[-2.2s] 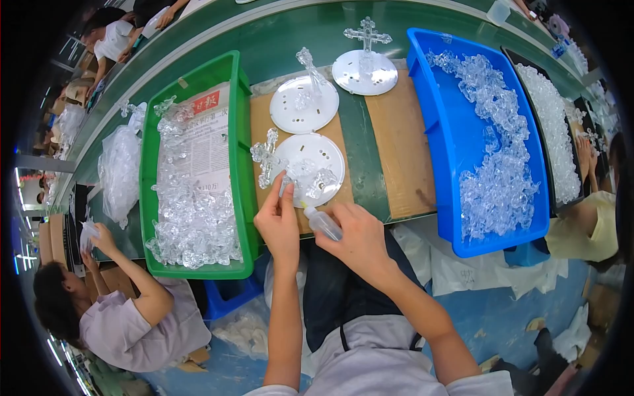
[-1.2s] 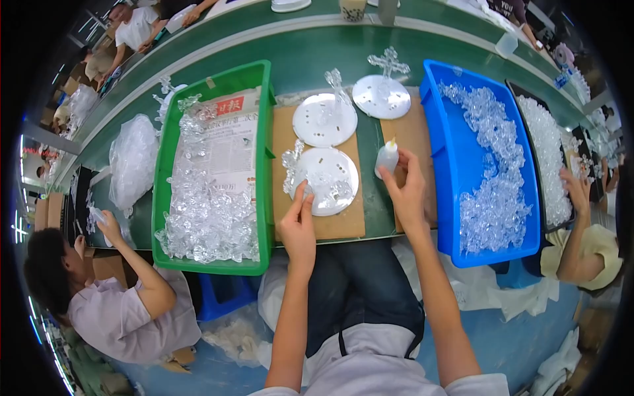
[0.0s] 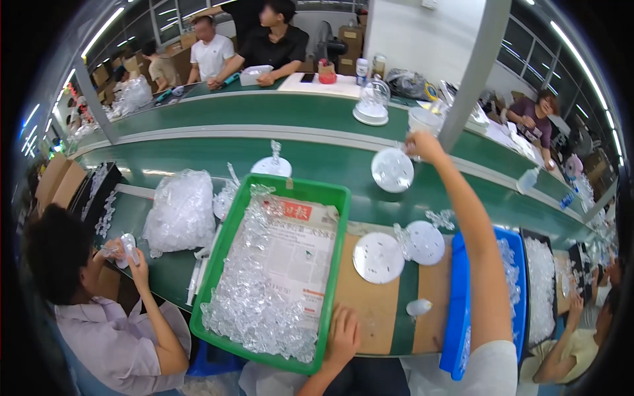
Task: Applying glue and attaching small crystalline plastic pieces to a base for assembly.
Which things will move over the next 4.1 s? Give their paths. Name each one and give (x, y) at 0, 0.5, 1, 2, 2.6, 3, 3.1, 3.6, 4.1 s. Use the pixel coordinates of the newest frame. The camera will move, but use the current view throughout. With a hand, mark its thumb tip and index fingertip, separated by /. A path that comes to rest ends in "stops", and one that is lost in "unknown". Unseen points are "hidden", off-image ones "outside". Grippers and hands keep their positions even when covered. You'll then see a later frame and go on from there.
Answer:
white round base with clear cross: (392, 169) (534, 267) stops
white round base with clear cross: (271, 168) (286, 173) (382, 290) (354, 321) stops
clear crystal figurine piece: hidden hidden hidden (312, 331) (362, 357) (385, 332) (385, 329) (350, 330) (350, 330)
left hand: (357, 327)/(355, 315) (357, 327)/(350, 315) (351, 343)/(349, 331) (344, 366)/(349, 348) (360, 359)/(355, 352) (350, 351)/(347, 335) (359, 355)/(356, 338) (362, 358)/(358, 342) (357, 361)/(354, 346)
right hand: (407, 155)/(407, 145) (285, 159)/(290, 152) (440, 228)/(428, 225) (318, 344)/(304, 321) (367, 368)/(369, 355) (388, 335)/(388, 322) (385, 334)/(387, 322) (343, 333)/(358, 330) (346, 335)/(356, 328)

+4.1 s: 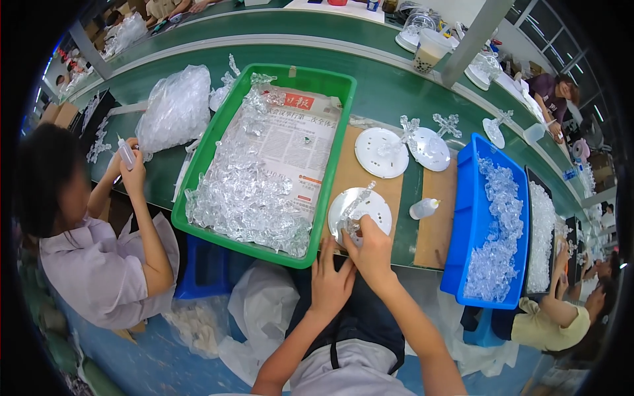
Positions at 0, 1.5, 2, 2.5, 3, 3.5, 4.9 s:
small glue squeeze bottle: (424, 208) (424, 208) (424, 208) (424, 208) (394, 272) (372, 275) (382, 269)
small clear crystal piece: hidden (495, 237) (376, 234) stops
left hand: (354, 270)/(352, 251) (338, 258)/(343, 237) (345, 257)/(344, 240) (346, 247)/(348, 229) stops
right hand: (345, 234)/(357, 226) (478, 238)/(482, 237) (365, 232)/(376, 232) (384, 231)/(398, 224) (379, 279)/(393, 263) (359, 282)/(372, 273) (373, 275)/(385, 267)

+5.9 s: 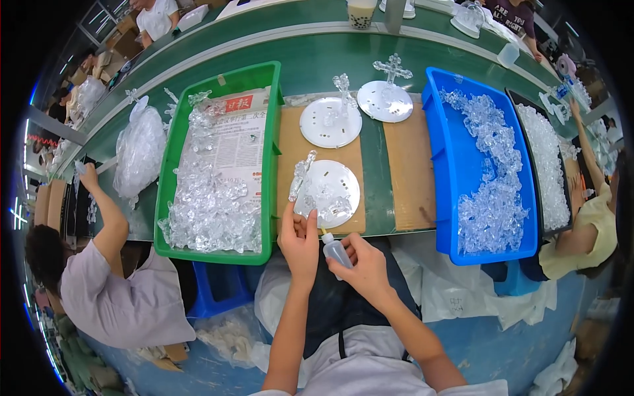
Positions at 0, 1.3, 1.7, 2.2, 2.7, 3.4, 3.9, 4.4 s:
small glue squeeze bottle: (336, 253) (347, 249) (388, 172) (386, 173) stops
white round base with clear cross: (331, 123) (331, 123) (331, 123) (331, 123) (331, 123) (328, 144) (314, 178) (314, 178)
white round base with clear cross: (326, 193) (326, 193) (326, 193) (322, 197) (316, 31) (370, 56) stops
left hand: (309, 213)/(298, 200) (307, 209)/(301, 196) (311, 206)/(305, 192) (314, 236)/(313, 225) (334, 228)/(316, 211) (333, 227)/(317, 208) (341, 223)/(328, 199) (343, 222)/(330, 199)
right hand: (331, 260)/(345, 248) (343, 258)/(355, 240) (381, 183)/(398, 161) (331, 180)/(313, 174) (341, 12)/(339, 6) (349, 121)/(341, 106) (262, 160)/(254, 151) (269, 179)/(256, 171)

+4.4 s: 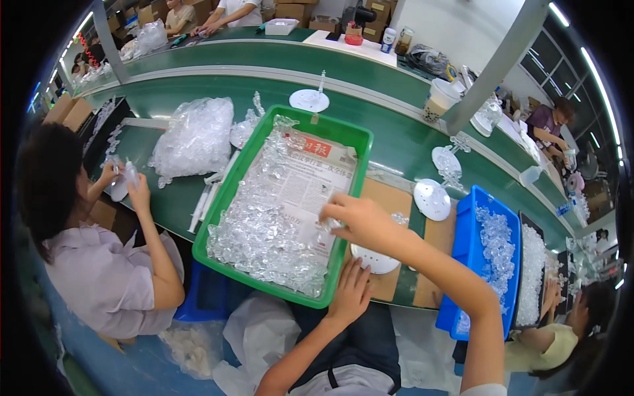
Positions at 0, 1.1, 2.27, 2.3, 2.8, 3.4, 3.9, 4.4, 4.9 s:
white round base with clear cross: (309, 100) (309, 100) (309, 100) (309, 100) (309, 100) (414, 132) (392, 178) (382, 191) (382, 191)
clear crystal figurine piece: (330, 223) (371, 256) (367, 246) (366, 246) (365, 245) (361, 250) stops
small clear crystal piece: hidden hidden hidden hidden hidden hidden hidden (485, 243) (472, 255)
left hand: (371, 285)/(368, 264) (369, 290)/(366, 270) (368, 292)/(364, 273) (368, 292)/(364, 274) (371, 288)/(369, 266) (370, 300)/(366, 272) (364, 295)/(363, 269) (359, 288)/(361, 263) (359, 285)/(360, 261)
right hand: (337, 234)/(329, 223) (367, 256)/(376, 254) (357, 247)/(370, 246) (356, 248)/(370, 246) (356, 247)/(370, 244) (430, 130)/(440, 125) (414, 161)/(415, 154) (475, 255)/(477, 243) (474, 261)/(476, 251)

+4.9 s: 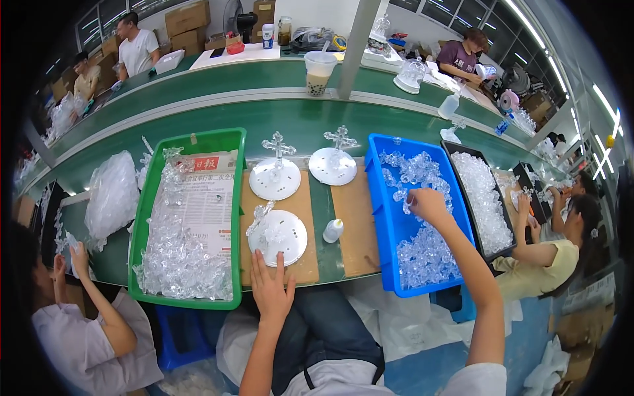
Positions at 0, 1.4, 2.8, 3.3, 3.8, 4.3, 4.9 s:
small glue squeeze bottle: (333, 231) (333, 231) (333, 231) (316, 263) (303, 281) (304, 281) (310, 278)
small clear crystal piece: (407, 205) (283, 248) (297, 242) stops
left hand: (292, 277)/(280, 253) (287, 270)/(274, 257) (260, 258)/(257, 244) (269, 265)/(268, 249) stops
right hand: (413, 210)/(411, 199) (285, 246)/(303, 246) (320, 247)/(342, 233) (313, 271)/(320, 251) (299, 291)/(300, 271) (300, 290)/(302, 270) (305, 286)/(308, 268)

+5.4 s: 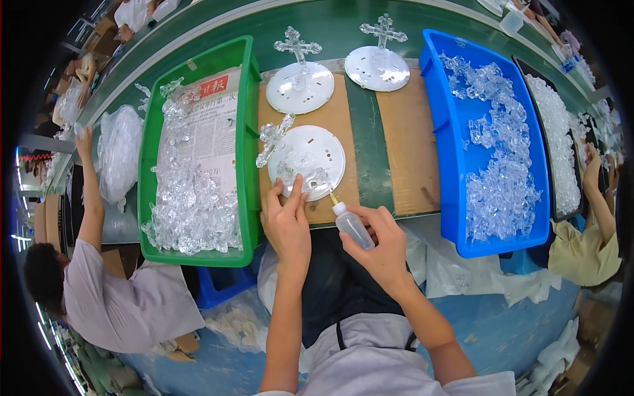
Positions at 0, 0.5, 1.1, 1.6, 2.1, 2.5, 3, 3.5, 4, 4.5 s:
small glue squeeze bottle: (352, 227) (344, 222) (327, 211) (323, 213) (341, 220) (390, 143) (388, 146) stops
white round base with clear cross: (307, 162) (307, 162) (307, 162) (307, 162) (307, 162) (307, 162) (307, 162) (312, 0) (293, 8) (293, 8)
white round base with clear cross: (300, 87) (300, 87) (300, 87) (300, 87) (300, 87) (300, 87) (300, 87) (300, 87) (300, 87) (305, 160)
left hand: (303, 196)/(300, 177) (300, 192)/(292, 172) (300, 167)/(292, 151) (298, 168)/(291, 152) (298, 170)/(292, 154) (301, 174)/(291, 155) (317, 214)/(312, 201) (318, 216)/(307, 208) (319, 219)/(307, 206) (335, 205)/(316, 179)
right hand: (347, 235)/(353, 210) (340, 230)/(347, 204) (324, 221)/(329, 197) (320, 221)/(324, 198) (337, 229)/(344, 200) (384, 156)/(403, 132) (316, 124)/(297, 91) outside (297, 19)/(301, 3) (315, 135)/(284, 123)

